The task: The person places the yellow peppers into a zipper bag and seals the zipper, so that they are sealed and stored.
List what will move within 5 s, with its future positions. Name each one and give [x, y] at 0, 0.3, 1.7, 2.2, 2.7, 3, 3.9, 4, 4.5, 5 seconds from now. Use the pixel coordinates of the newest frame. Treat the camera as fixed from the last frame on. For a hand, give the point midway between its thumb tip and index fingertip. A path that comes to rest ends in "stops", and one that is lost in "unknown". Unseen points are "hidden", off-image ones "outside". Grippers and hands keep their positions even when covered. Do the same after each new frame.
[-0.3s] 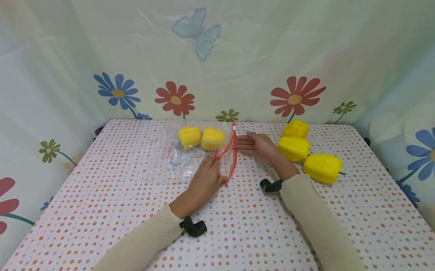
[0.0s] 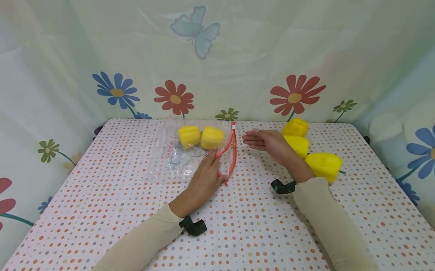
yellow bell pepper: [324, 166] [324, 166] [324, 166] [322, 166] [316, 168] [309, 171] [282, 165] [280, 163] [265, 159] [251, 156]
right hand: [260, 132] [277, 134] [350, 152] [340, 156] [337, 161] [329, 162] [302, 155] [299, 153] [283, 150] [267, 148]

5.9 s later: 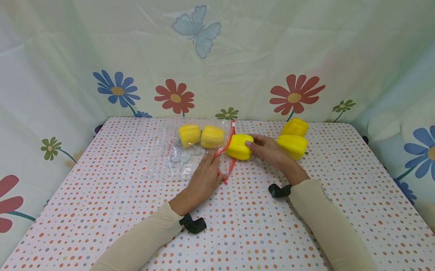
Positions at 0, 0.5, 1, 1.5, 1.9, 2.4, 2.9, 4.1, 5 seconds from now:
yellow bell pepper: [190, 135] [190, 135] [188, 135] [183, 134] [179, 135] [175, 134] [173, 134] stops
yellow bell pepper: [212, 137] [212, 137] [210, 136] [204, 136] [200, 136] [196, 136] [194, 136] [194, 136] [190, 138]
yellow bell pepper: [239, 147] [237, 140] [234, 140] [229, 139] [225, 140] [221, 140] [219, 141] [219, 140] [214, 140]
right hand: [256, 139] [255, 132] [255, 133] [249, 131] [245, 133] [241, 133] [240, 131] [248, 129] [243, 130]

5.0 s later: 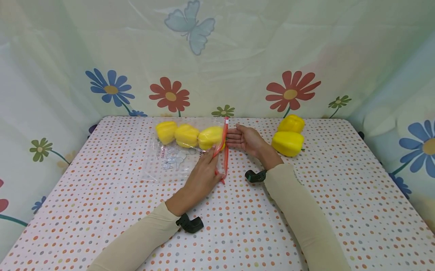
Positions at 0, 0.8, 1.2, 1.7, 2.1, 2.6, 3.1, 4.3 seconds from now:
right hand: [240, 127] [238, 128] [237, 129] [239, 128] [247, 126] [264, 120] [289, 121] [309, 136]

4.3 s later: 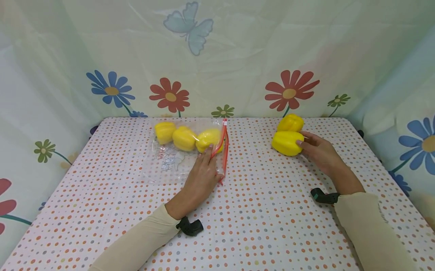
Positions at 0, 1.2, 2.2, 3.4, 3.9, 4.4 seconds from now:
yellow bell pepper: [287, 143] [264, 143] [237, 139] [235, 139] [231, 137] [229, 136]
right hand: [308, 135] [284, 135] [257, 131] [255, 130] [252, 129] [248, 127]

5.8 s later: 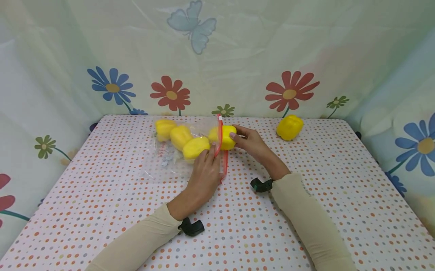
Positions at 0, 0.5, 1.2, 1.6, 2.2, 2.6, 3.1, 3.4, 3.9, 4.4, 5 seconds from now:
yellow bell pepper: [223, 137] [220, 138] [217, 137] [217, 137] [212, 135] [210, 134] [208, 134] [205, 134] [203, 134] stops
right hand: [240, 130] [236, 132] [243, 129] [247, 131] [242, 129] [241, 129] [238, 130] [235, 129] [230, 130] stops

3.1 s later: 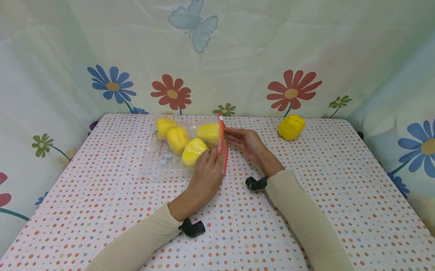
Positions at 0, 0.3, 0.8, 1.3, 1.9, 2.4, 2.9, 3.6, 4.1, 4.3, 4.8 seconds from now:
right hand: [240, 129] [236, 128] [232, 129] [232, 130] [230, 131] [237, 129] [272, 118] [307, 108] [312, 114] [310, 116] [308, 118]

